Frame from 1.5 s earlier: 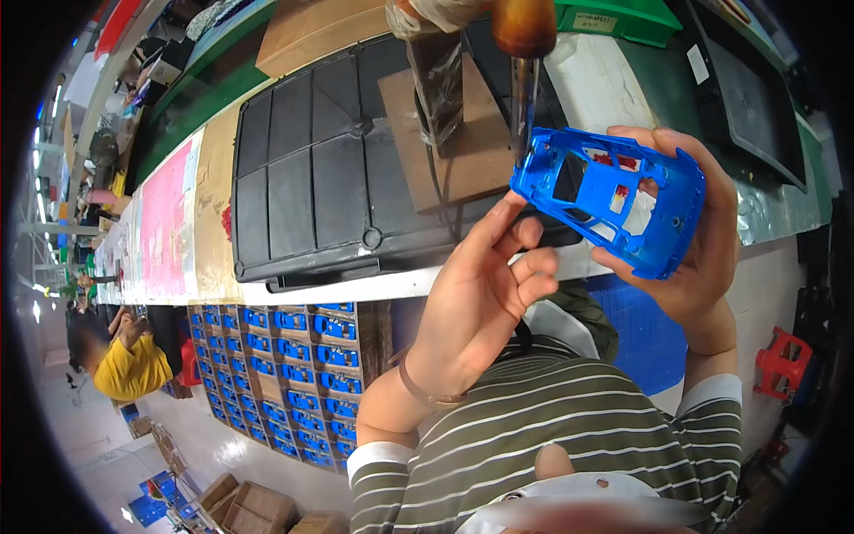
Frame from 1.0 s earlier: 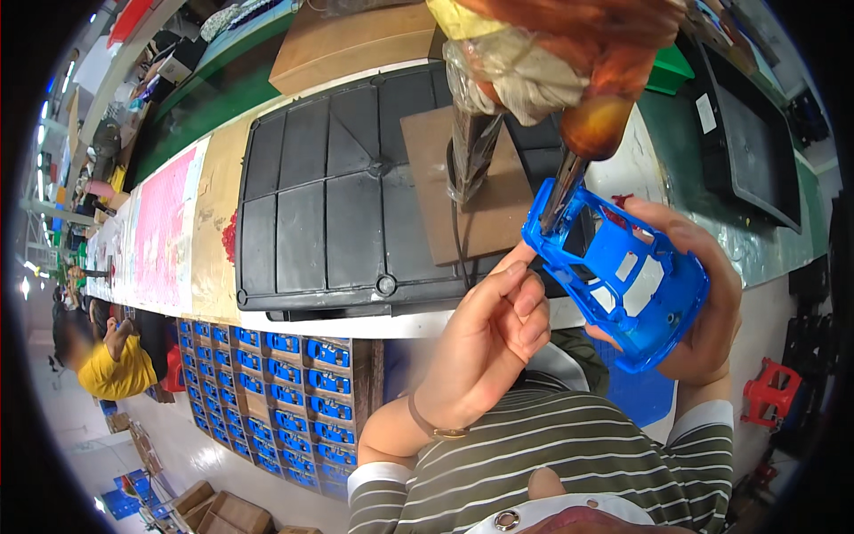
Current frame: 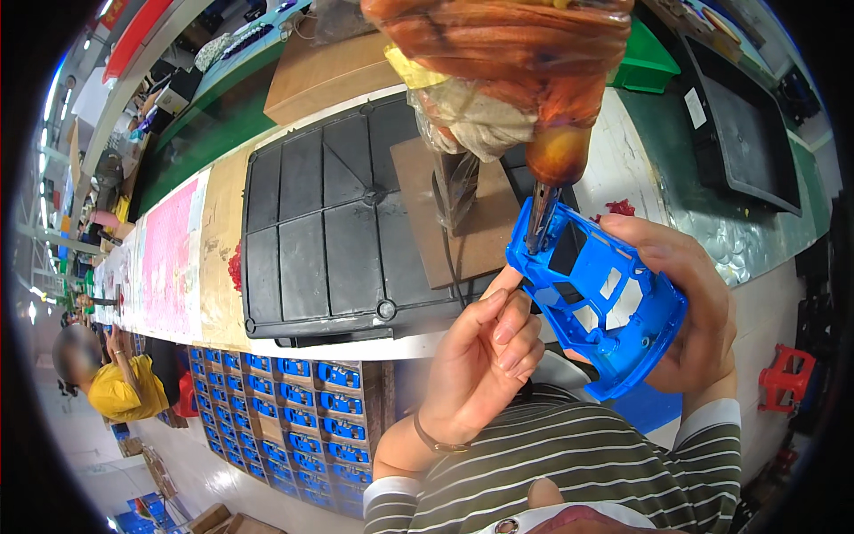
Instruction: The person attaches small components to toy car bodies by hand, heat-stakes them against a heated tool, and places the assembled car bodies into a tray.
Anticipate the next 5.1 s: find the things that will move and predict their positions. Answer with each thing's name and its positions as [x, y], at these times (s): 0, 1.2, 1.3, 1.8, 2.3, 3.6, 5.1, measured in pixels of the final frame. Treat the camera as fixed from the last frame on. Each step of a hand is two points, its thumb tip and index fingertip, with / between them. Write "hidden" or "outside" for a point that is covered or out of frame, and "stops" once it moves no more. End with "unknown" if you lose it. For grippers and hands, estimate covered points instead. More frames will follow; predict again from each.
blue toy car body: [596, 299] [598, 295] [598, 296] [601, 290] [601, 284] [587, 299] [617, 412]
right hand: [580, 347]/[640, 250] [575, 344]/[640, 242] [575, 345]/[641, 244] [583, 337]/[636, 232] [590, 326]/[637, 233] [578, 337]/[621, 270] [637, 461]/[672, 377]

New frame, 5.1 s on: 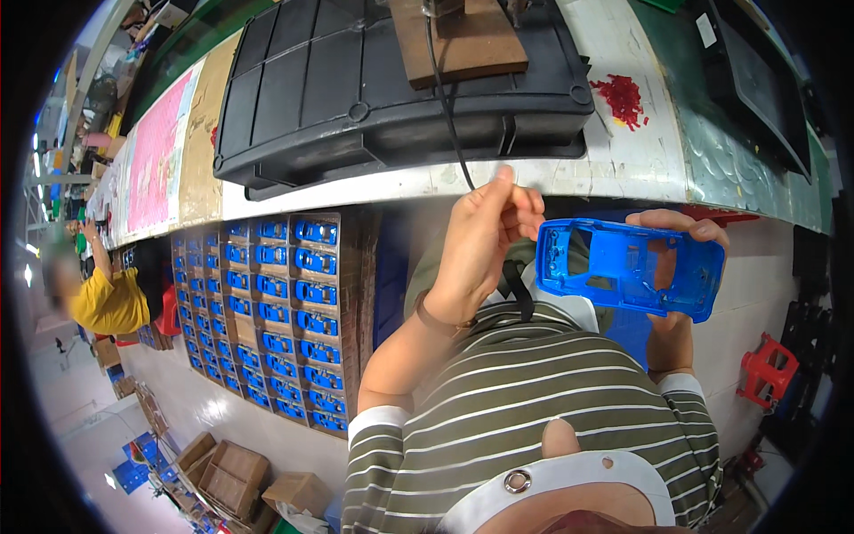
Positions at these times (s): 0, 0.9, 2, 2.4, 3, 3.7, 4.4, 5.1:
blue toy car body: [630, 267] [584, 263] [551, 277] [553, 266] [411, 294] [225, 343] [238, 327] [238, 327]
blue toy car body: [248, 351] [248, 351] [248, 351] [248, 351] [248, 351] [251, 354] [254, 355] [230, 350]
left hand: [501, 168]/[533, 201] [495, 224]/[481, 243] [478, 237]/[465, 252] [378, 208]/[395, 244] [379, 308]/[421, 296] [239, 331]/[243, 348] [247, 345]/[250, 361] [231, 365]/[232, 353]
right hand: [657, 344]/[694, 227] [605, 328]/[633, 208] [554, 326]/[573, 242] [554, 315]/[587, 210] [481, 326]/[441, 224] [513, 278]/[511, 237] [542, 268]/[541, 236] [533, 276]/[524, 250]

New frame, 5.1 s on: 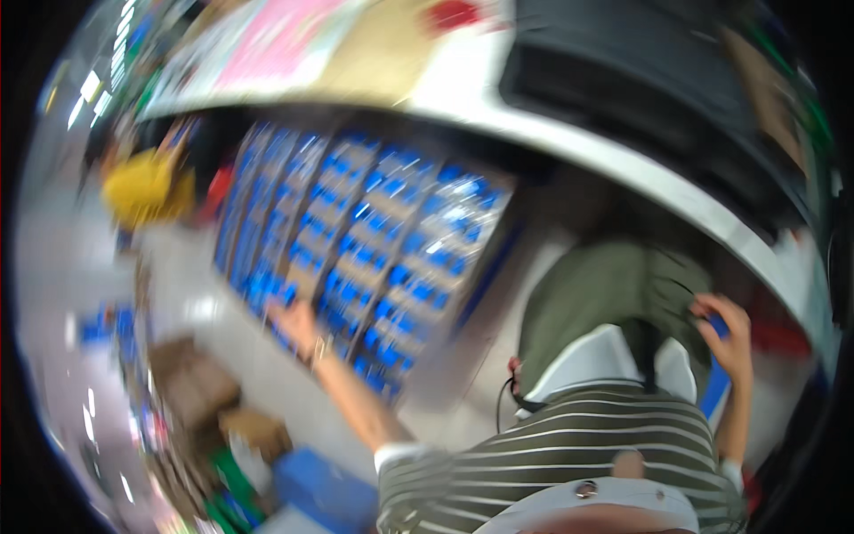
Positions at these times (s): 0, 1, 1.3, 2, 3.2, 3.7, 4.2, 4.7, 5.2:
blue toy car body: [271, 292] [768, 294] [782, 284] [791, 294] [802, 308] [795, 335] [780, 315] [806, 286] [829, 248]
small red taillight piece: hidden [793, 222] [793, 240] [805, 337] [799, 336] [784, 355] [757, 308] hidden hidden
left hand: [266, 312]/[272, 297] [767, 292]/[752, 286] [781, 283]/[773, 274] [797, 278]/[787, 282] [808, 282]/[796, 299] [810, 301]/[800, 326] [804, 313]/[787, 262] [793, 297]/[791, 231] [799, 195]/[798, 204]
right hand: [702, 324]/[703, 297] [794, 231]/[796, 225] [800, 236]/[799, 232] [811, 324]/[814, 317] [795, 341]/[809, 332] [816, 343]/[804, 295] [808, 308]/[796, 297] [823, 298]/[808, 279] unknown

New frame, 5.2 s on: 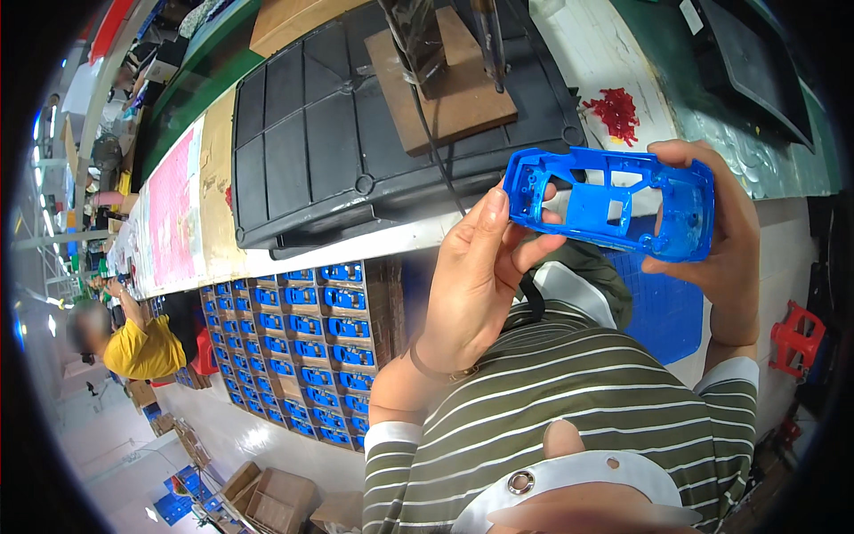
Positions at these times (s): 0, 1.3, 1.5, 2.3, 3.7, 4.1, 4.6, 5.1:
blue toy car body: [608, 203] [583, 103] [592, 106] [589, 109] [528, 110] [577, 114] [585, 116] [588, 120]
left hand: [496, 191]/[537, 176] [459, 113]/[522, 113] [461, 116]/[525, 116] [453, 114]/[511, 123] [445, 120]/[495, 114] [459, 118]/[513, 122] stops
right hand: [642, 263]/[665, 131] [610, 157]/[638, 41] [617, 158]/[654, 47] [599, 186]/[654, 54] [588, 154]/[608, 59] [596, 177]/[628, 58] [602, 176]/[643, 62] [608, 184]/[657, 66]

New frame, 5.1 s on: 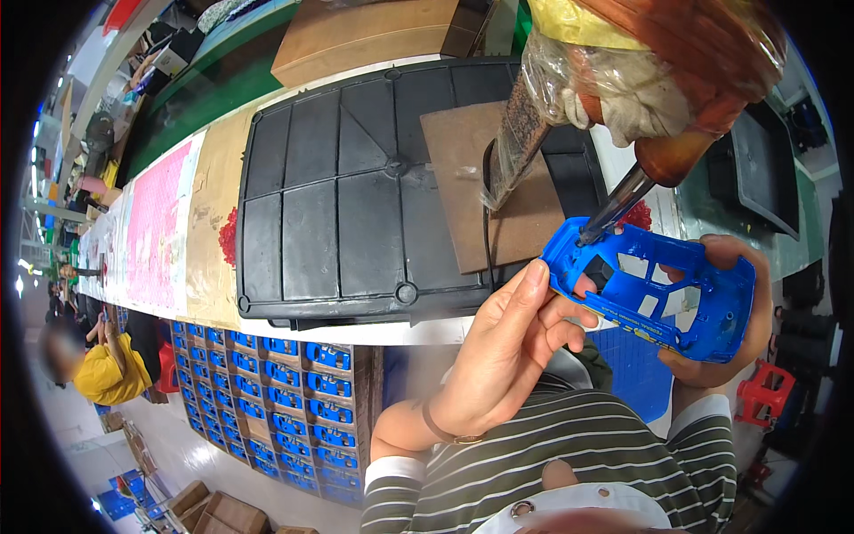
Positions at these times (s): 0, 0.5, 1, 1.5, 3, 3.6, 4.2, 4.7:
right hand: [647, 343]/[709, 241] [641, 363]/[711, 240] [643, 362]/[715, 237] [634, 364]/[720, 245] [651, 353]/[718, 249] [659, 360]/[703, 265] [638, 347]/[709, 259] [631, 349]/[705, 260]

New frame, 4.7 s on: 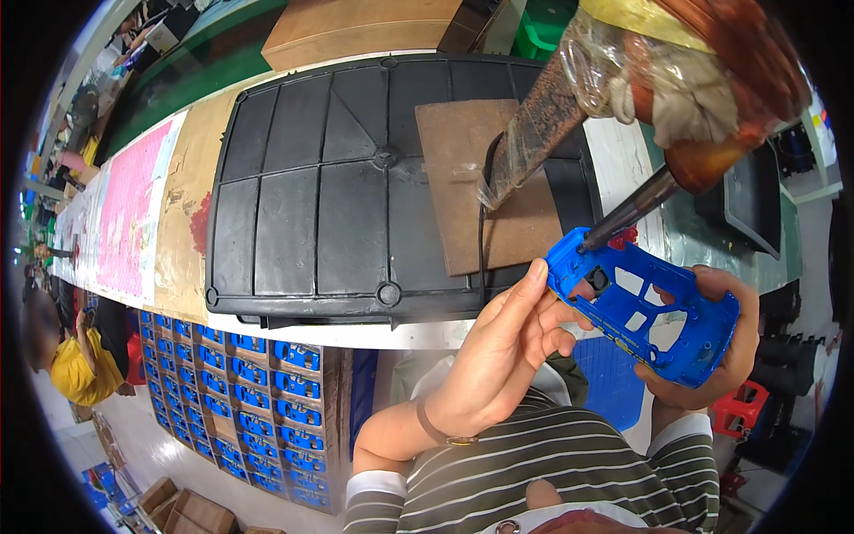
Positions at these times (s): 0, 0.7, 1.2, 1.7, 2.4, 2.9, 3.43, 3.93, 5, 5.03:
blue toy car body: [640, 306] [604, 337] [593, 357] [587, 356] [591, 355] [582, 389] [594, 407] [585, 403] [589, 388] [591, 388]
small red taillight piece: hidden hidden hidden hidden hidden hidden [585, 441] [576, 431] [610, 393] [611, 392]
small red taillight piece: hidden hidden hidden hidden [169, 345] [467, 404] [562, 436] [554, 422] [569, 386] [570, 385]
left hand: [530, 260]/[578, 271] [555, 351]/[558, 290] [229, 303]/[217, 290] [200, 243]/[199, 240] [163, 362]/[167, 346] [451, 409]/[456, 404] [549, 439]/[551, 435] [543, 424]/[546, 419] [573, 415]/[580, 384] [574, 414]/[581, 381]
right hand: [623, 361]/[701, 274] [702, 340]/[629, 293] [625, 357]/[574, 342] [626, 360]/[580, 341] [634, 364]/[580, 337] [608, 421]/[592, 349] [618, 420]/[596, 368] [611, 418]/[585, 362] [592, 398]/[575, 354] [593, 396]/[574, 353]

